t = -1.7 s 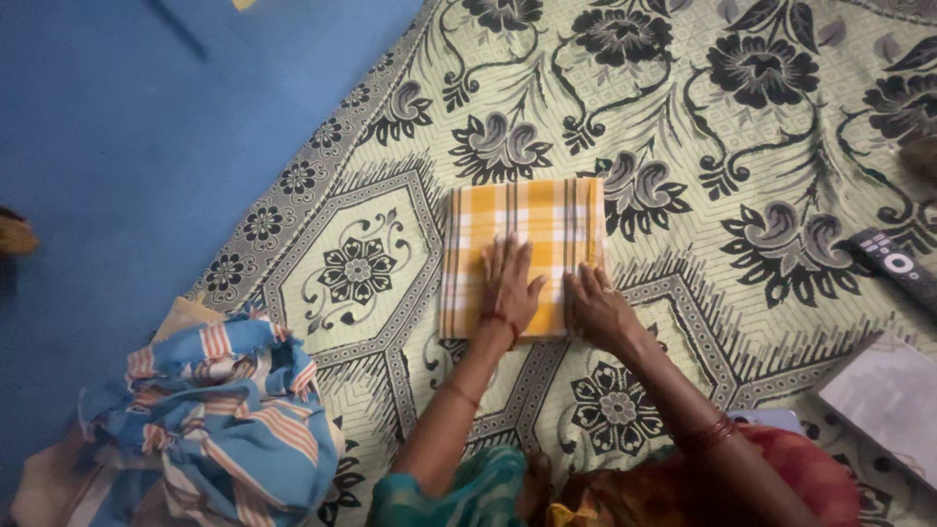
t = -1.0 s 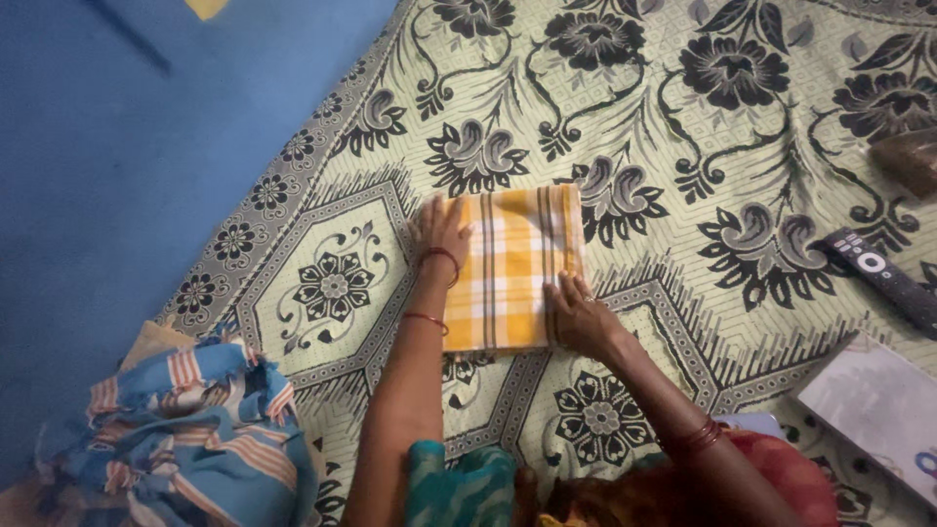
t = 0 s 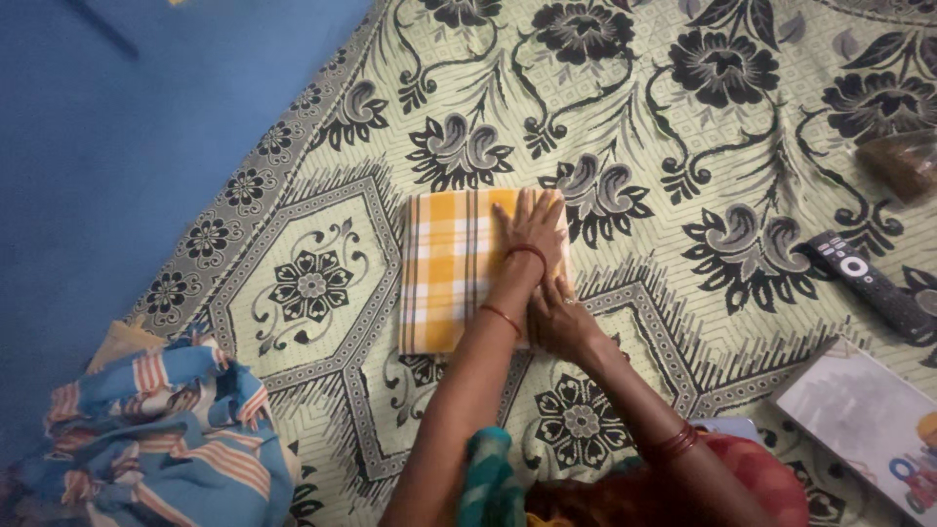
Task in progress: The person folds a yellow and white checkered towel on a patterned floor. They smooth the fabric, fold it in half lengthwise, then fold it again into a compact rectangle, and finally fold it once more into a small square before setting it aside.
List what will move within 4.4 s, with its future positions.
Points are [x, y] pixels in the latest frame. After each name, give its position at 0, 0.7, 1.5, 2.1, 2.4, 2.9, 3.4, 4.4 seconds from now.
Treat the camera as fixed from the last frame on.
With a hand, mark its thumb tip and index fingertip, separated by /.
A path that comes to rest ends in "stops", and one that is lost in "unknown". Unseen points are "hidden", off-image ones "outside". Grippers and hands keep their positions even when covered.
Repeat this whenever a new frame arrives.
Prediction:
left hand: [563, 232]/[559, 196] [511, 295]/[510, 264] [461, 303]/[447, 272] [449, 319]/[430, 284] [441, 320]/[425, 289] [420, 319]/[397, 299] [421, 326]/[411, 312] [420, 324]/[417, 313]
right hand: [535, 321]/[535, 296] [541, 311]/[532, 278] [513, 313]/[508, 271] [512, 321]/[532, 269] [537, 306]/[552, 283] [547, 307]/[585, 272] [550, 308]/[552, 294] [542, 300]/[544, 278]

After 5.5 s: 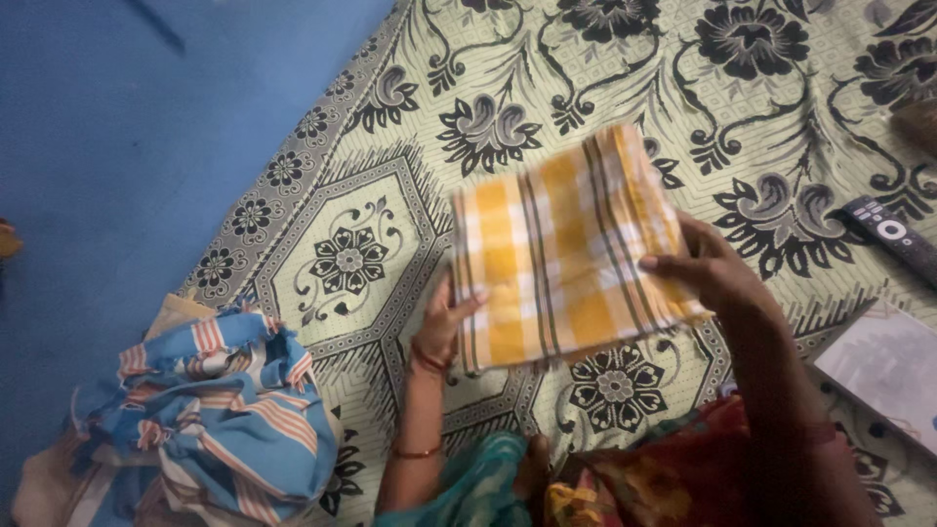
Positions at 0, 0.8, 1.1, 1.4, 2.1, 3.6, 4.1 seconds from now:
yellow and white checkered towel: [571, 252] [542, 233] [528, 226] [507, 241] stops
left hand: [485, 298]/[485, 264] [551, 302]/[548, 261] [554, 290]/[548, 258] [451, 224]/[495, 219] [470, 183]/[470, 181] [516, 207]/[508, 172] [499, 197]/[502, 166]
right hand: [642, 266]/[629, 226] [609, 261]/[617, 230] [559, 269]/[571, 218] [504, 326]/[494, 271] [513, 318]/[492, 292] [533, 321]/[500, 289] [549, 322]/[497, 302]

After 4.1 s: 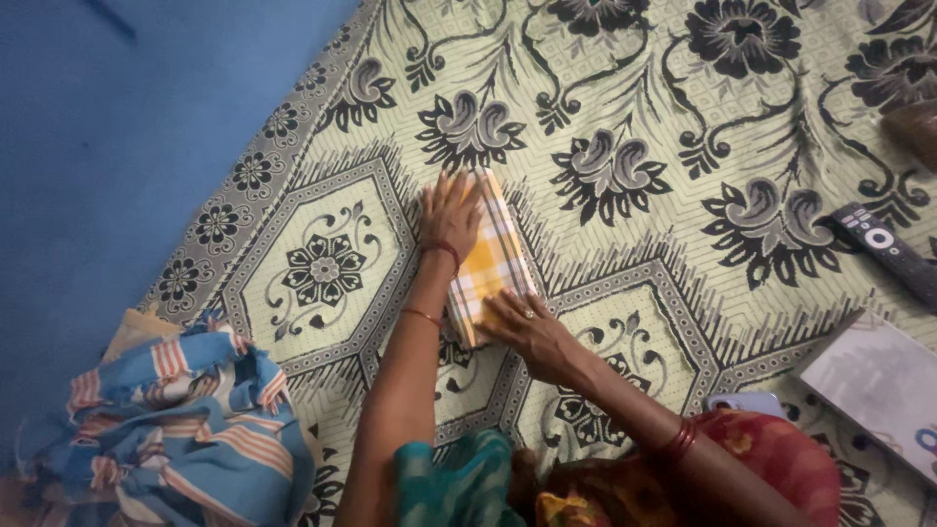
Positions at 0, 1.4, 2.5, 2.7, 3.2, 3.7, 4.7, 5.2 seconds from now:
yellow and white checkered towel: [483, 255] [445, 220] [495, 257] [496, 257] [469, 250] [467, 251] stops
left hand: [479, 209]/[482, 177] [452, 254]/[451, 221] [440, 311]/[429, 313] [439, 303]/[440, 304] [395, 270]/[380, 267] [395, 301]/[388, 304] [385, 278]/[369, 275] [405, 292]/[399, 271]
right hand: [532, 341]/[478, 321] [579, 293]/[561, 263] [562, 265]/[580, 214] [560, 265]/[576, 212] [576, 259]/[571, 249] [555, 260]/[556, 263] [561, 250]/[562, 252] [549, 259]/[550, 252]

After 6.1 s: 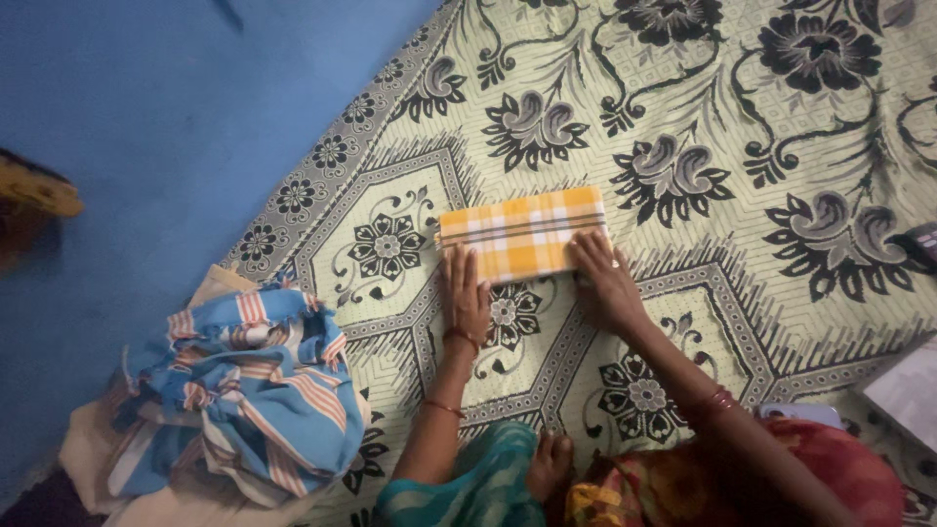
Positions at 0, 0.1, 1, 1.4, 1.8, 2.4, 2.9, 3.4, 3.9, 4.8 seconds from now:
yellow and white checkered towel: [524, 236] [526, 234] [531, 244] [531, 242] [628, 166] [741, 174] [754, 178] stops
left hand: [486, 279]/[472, 247] [482, 280]/[472, 250] [479, 287]/[472, 257] [481, 286]/[468, 257] [484, 287]/[454, 258] [480, 284]/[461, 258] [475, 284]/[467, 265] [476, 285]/[469, 266] [476, 283]/[470, 264] [478, 286]/[477, 263]
right hand: [575, 281]/[573, 242] [587, 260]/[591, 225] [602, 263]/[590, 255] [587, 254]/[579, 252] [694, 191]/[679, 170] [772, 228]/[785, 223] [800, 232]/[838, 215] [700, 225]/[740, 186] [698, 238]/[717, 198] [625, 342]/[608, 297]

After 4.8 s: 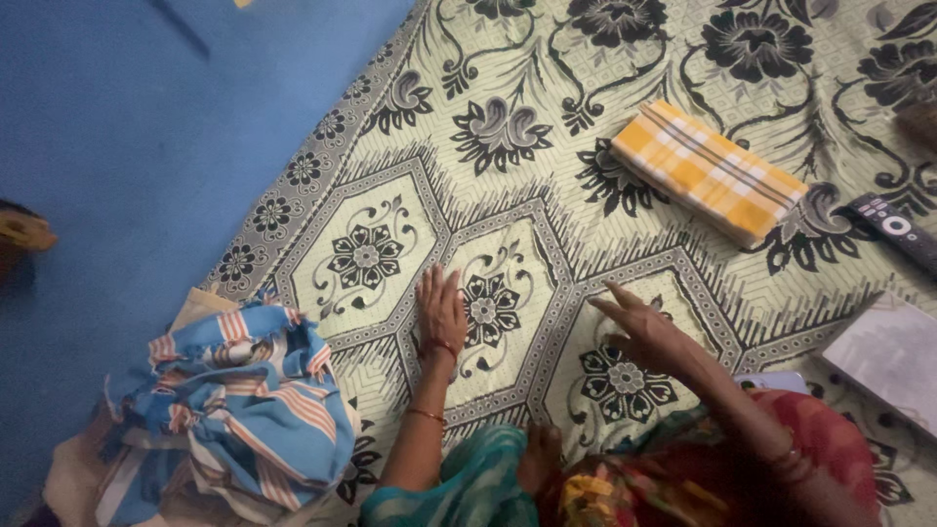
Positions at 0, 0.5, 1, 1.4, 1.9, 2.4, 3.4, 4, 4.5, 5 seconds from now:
blue cloth with orange and white stripes: [233, 405] [233, 405] [216, 412] [216, 412] [252, 374] [375, 317] [379, 320] [419, 288] stops
left hand: [457, 293]/[455, 270] [358, 318]/[358, 304] [294, 337]/[295, 331] [304, 346]/[280, 342] [400, 269]/[391, 261] [549, 291]/[550, 266] [495, 307]/[496, 288] [564, 201]/[580, 188] [533, 308]/[518, 276] [482, 318]/[446, 292]
right hand: [603, 338]/[584, 296] [594, 321]/[580, 287] [593, 321]/[577, 293] [592, 319]/[577, 291] [588, 304]/[580, 284] [612, 287]/[609, 256] [696, 235]/[706, 213] [637, 247]/[646, 226] [610, 256]/[612, 233] [591, 286]/[587, 265]

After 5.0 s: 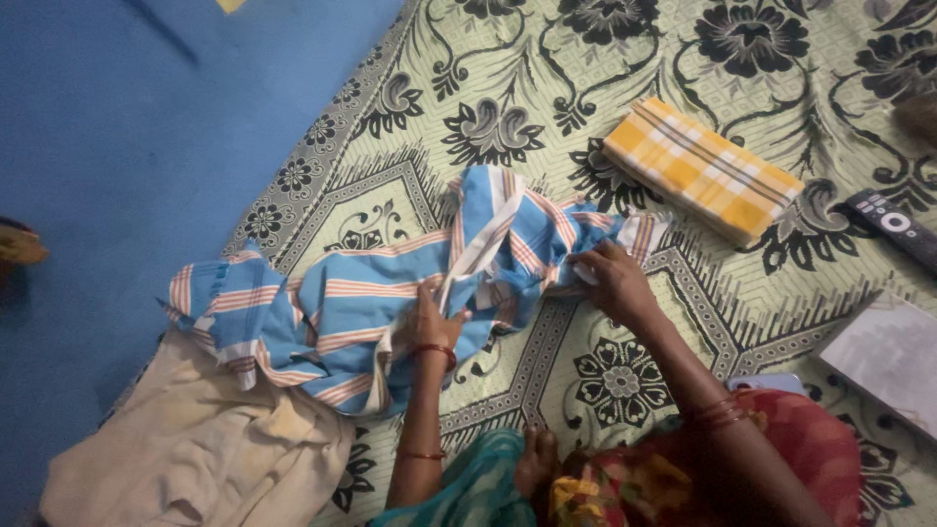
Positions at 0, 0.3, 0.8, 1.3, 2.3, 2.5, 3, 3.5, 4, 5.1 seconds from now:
blue cloth with orange and white stripes: [406, 290] [405, 285] [414, 271] [413, 270] [412, 268] [412, 266] [404, 265] [409, 271] stops
left hand: [469, 316]/[433, 290] [429, 276]/[431, 273] [459, 225]/[433, 201] [535, 313]/[519, 287] [471, 251]/[488, 231] [467, 249]/[468, 238] [476, 286]/[459, 257] [495, 306]/[473, 268] [487, 323]/[478, 279] [551, 272]/[551, 229]
right hand: [575, 282]/[571, 261] [627, 243]/[619, 242] [667, 221]/[662, 221] [639, 230]/[632, 225] [641, 224]/[637, 218] [627, 227]/[622, 224] [611, 241]/[607, 236] [605, 239]/[603, 230] [584, 256]/[579, 249] [572, 250]/[567, 244]

